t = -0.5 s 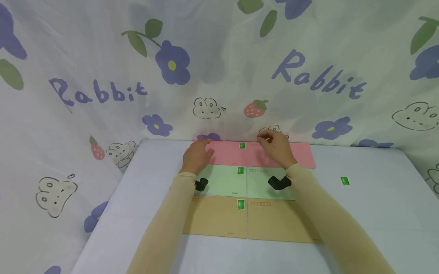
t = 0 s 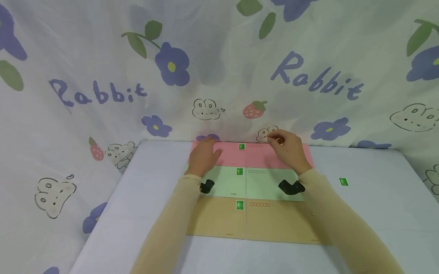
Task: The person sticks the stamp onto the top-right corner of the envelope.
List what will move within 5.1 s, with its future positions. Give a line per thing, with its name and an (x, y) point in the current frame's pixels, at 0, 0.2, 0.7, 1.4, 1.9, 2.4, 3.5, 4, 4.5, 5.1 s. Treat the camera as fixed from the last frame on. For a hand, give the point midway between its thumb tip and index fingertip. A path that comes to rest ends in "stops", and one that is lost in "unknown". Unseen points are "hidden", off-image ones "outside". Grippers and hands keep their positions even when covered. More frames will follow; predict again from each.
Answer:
left hand: (212, 145) (215, 145) (223, 146) (237, 150) (247, 151) (251, 153) (251, 155) (253, 157) stops
right hand: (261, 138) (265, 138) (275, 138) (294, 146) (307, 151) (319, 156) (336, 168) (340, 173) (341, 178) (341, 183)

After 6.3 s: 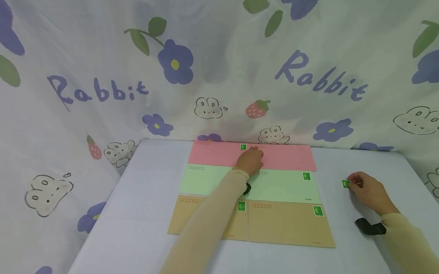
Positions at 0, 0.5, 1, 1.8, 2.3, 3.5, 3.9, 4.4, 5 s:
green postage stamp: (346, 183) (347, 180) (347, 179) (340, 173) (332, 170) (320, 158) (315, 156) (312, 152) (308, 150)
right hand: (345, 183) (345, 179) (346, 177) (339, 170) (331, 167) (319, 155) (314, 152) (310, 149) (305, 145)

